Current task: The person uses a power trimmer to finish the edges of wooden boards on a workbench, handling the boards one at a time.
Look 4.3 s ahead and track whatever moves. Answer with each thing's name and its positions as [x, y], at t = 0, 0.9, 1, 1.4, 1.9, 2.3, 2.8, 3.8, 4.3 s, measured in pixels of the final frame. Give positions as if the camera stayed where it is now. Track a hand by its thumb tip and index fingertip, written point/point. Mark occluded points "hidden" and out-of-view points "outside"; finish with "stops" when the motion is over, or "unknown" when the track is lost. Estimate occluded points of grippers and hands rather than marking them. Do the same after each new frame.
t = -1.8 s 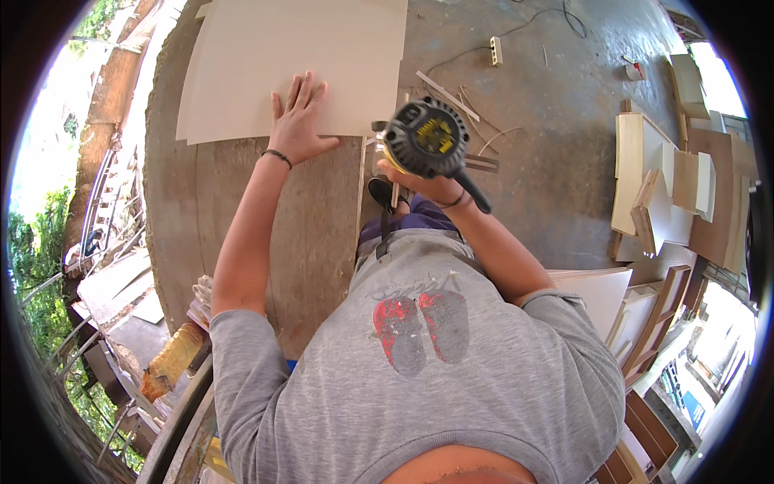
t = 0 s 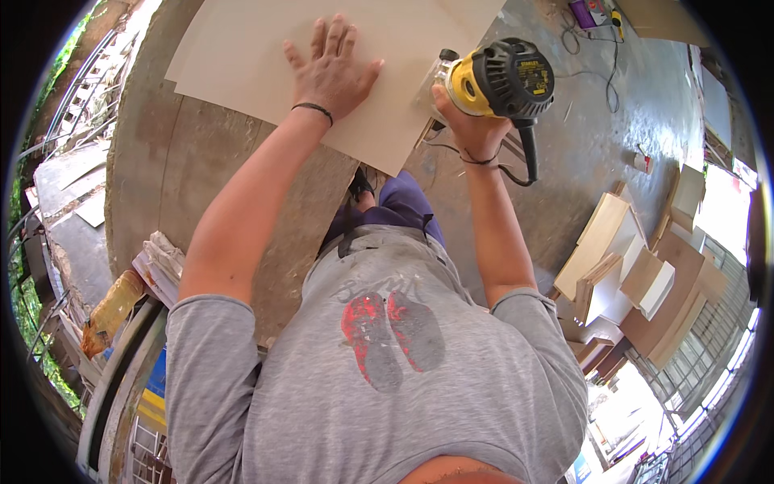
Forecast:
yellow and black power trimmer: [493, 82] outside outside outside outside [622, 72] [611, 134] [517, 25] [476, 93]
left hand: [375, 63]/[349, 26] [361, 80]/[340, 38] [358, 82]/[339, 40] [352, 86]/[334, 43] [402, 104]/[395, 58] [422, 85]/[430, 49] [403, 121]/[420, 86] [317, 150]/[335, 113] [321, 143]/[341, 109]
right hand: [429, 95]/[459, 70] outside outside outside outside [596, 56]/[615, 59] [592, 120]/[614, 122] [467, 33]/[492, 24] [417, 110]/[435, 92]

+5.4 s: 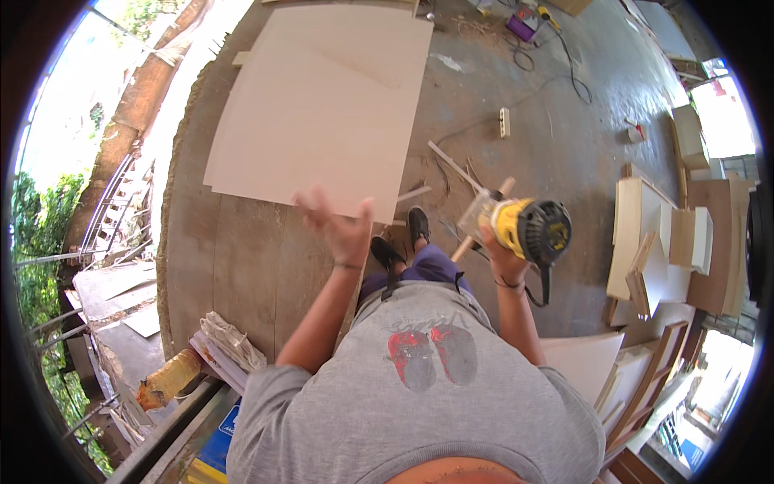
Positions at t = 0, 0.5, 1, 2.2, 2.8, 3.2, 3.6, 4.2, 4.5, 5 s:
yellow and black power trimmer: [522, 227] [550, 203] [553, 204] [560, 214] [562, 206] [557, 199] [559, 199] [557, 188] [555, 188] [476, 153]
pale wooden board with brown stain: [327, 103] [320, 103] [327, 106] [269, 120] [304, 146] [306, 162] [307, 137] [326, 135] stops
left hand: [361, 205]/[318, 191] [304, 196]/[311, 202] [315, 209]/[315, 215] [383, 129]/[367, 100] [386, 264]/[387, 217] [324, 270]/[263, 236] [340, 247]/[279, 222] [376, 195]/[329, 175] [406, 189]/[375, 154] [368, 227]/[356, 174]
right hand: [482, 227]/[506, 210] [520, 200]/[547, 188] [526, 201]/[549, 193] [533, 208]/[559, 200] [534, 202]/[558, 191] [525, 201]/[551, 183] [527, 201]/[553, 184] [521, 198]/[544, 173] [518, 201]/[537, 177] [444, 181]/[450, 162]

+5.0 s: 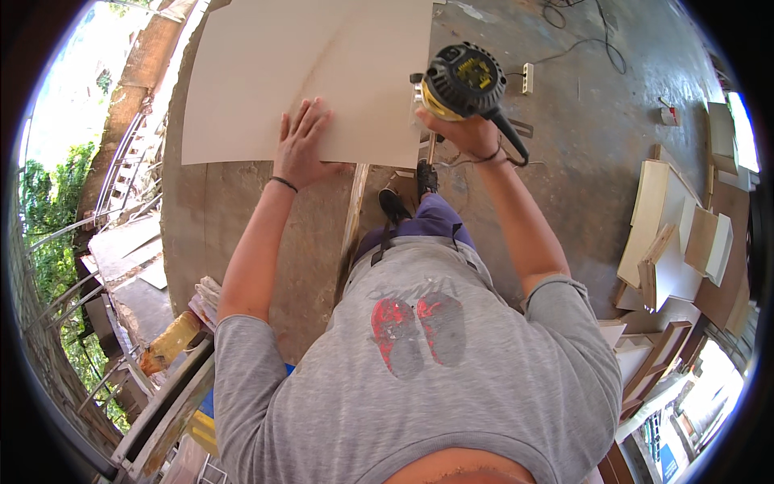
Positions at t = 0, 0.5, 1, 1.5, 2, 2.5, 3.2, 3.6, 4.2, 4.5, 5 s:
yellow and black power trimmer: [460, 85] [438, 63] [434, 86] [429, 132] [481, 171] [455, 145] [426, 115] [425, 47] outside outside outside
left hand: [347, 166]/[334, 111] [341, 155]/[328, 103] [341, 146]/[328, 96] [340, 141]/[324, 88] [406, 133]/[380, 84] [335, 82]/[306, 61] unknown
right hand: [420, 115]/[429, 95] [397, 98]/[410, 73] [391, 121]/[404, 93] [386, 157]/[393, 134] [426, 184]/[447, 147] [406, 161]/[414, 140] [385, 133]/[390, 108] [383, 82]/[392, 55] [397, 15]/outside outside outside

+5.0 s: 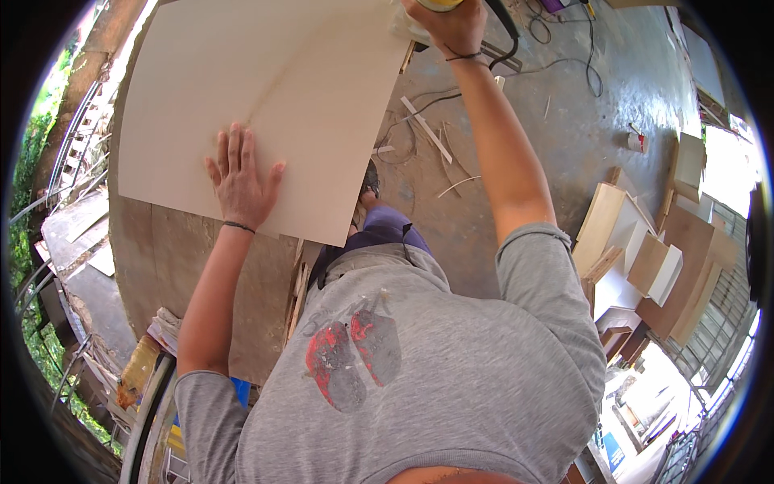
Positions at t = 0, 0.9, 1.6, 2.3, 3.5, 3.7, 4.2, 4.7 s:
yellow and black power trimmer: [433, 7] [533, 32] [500, 87] [422, 140] outside [442, 12] [434, 82] [404, 199]
left hand: [276, 162]/[247, 130] [384, 69]/[379, 37] [347, 41]/[337, 19] [283, 79]/[261, 53] [279, 86]/[253, 58] [286, 85]/[253, 55] [308, 79]/[259, 47] [311, 72]/[264, 41]
right hand: [406, 1]/outside [488, 32]/[509, 25] [437, 103]/[462, 76] [364, 152]/[384, 112] outside [408, 17]/outside [374, 114]/[392, 89] [355, 211]/[367, 183]

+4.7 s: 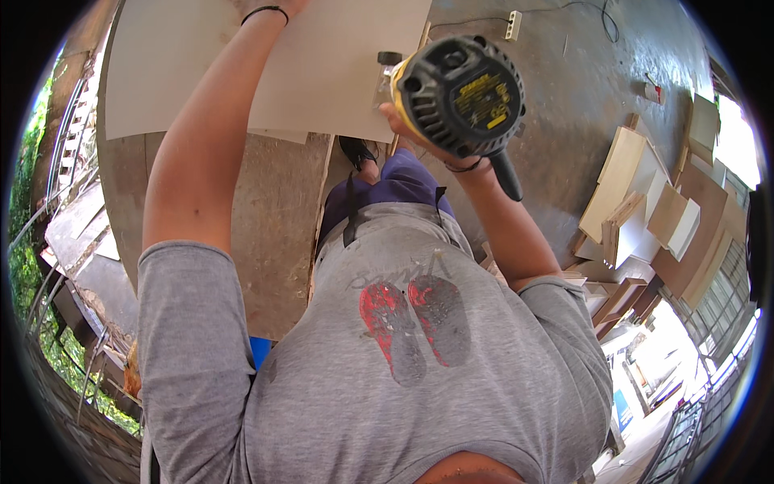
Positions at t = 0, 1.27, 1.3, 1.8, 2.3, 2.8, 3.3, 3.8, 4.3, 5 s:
yellow and black power trimmer: [452, 97] [588, 188] [592, 188] [604, 188] [624, 158] [617, 130] [610, 179] [602, 194] [586, 148] [480, 30]
pale wooden board with brown stain: [266, 54] [266, 54] [266, 54] [271, 15] [278, 53] [252, 65] outside outside [284, 54] [284, 54]
left hand: outside [391, 50]/[388, 7] [393, 43]/[390, 0] outside [239, 136]/[203, 157] [196, 194]/[221, 204] [126, 63]/[133, 87] [159, 44]/[151, 65] [319, 147]/[292, 72] unknown
right hand: [396, 111]/[408, 81] [554, 170]/[593, 168] [559, 168]/[597, 168] [581, 171]/[609, 173] [604, 139]/[625, 143] [592, 116]/[617, 113] [586, 164]/[609, 162] [576, 176]/[604, 177] [541, 140]/[577, 124] [416, 59]/[438, 32]

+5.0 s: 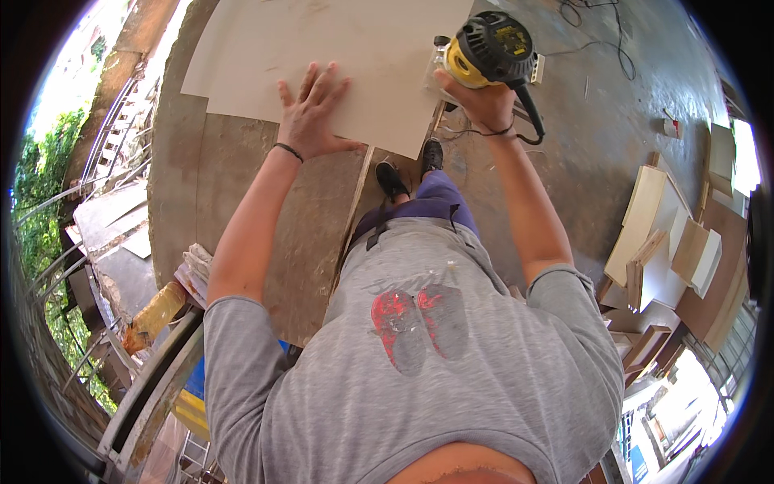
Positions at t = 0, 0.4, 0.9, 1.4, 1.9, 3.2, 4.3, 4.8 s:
yellow and black power trimmer: [486, 53] [478, 48] [466, 93] [449, 143] [469, 188] [471, 122] outside outside
right hand: [436, 78]/[454, 57] [430, 74]/[451, 54] [414, 119]/[432, 95] [404, 158]/[412, 136] [409, 201]/[425, 171] [417, 129]/[424, 106] [453, 18]/outside outside

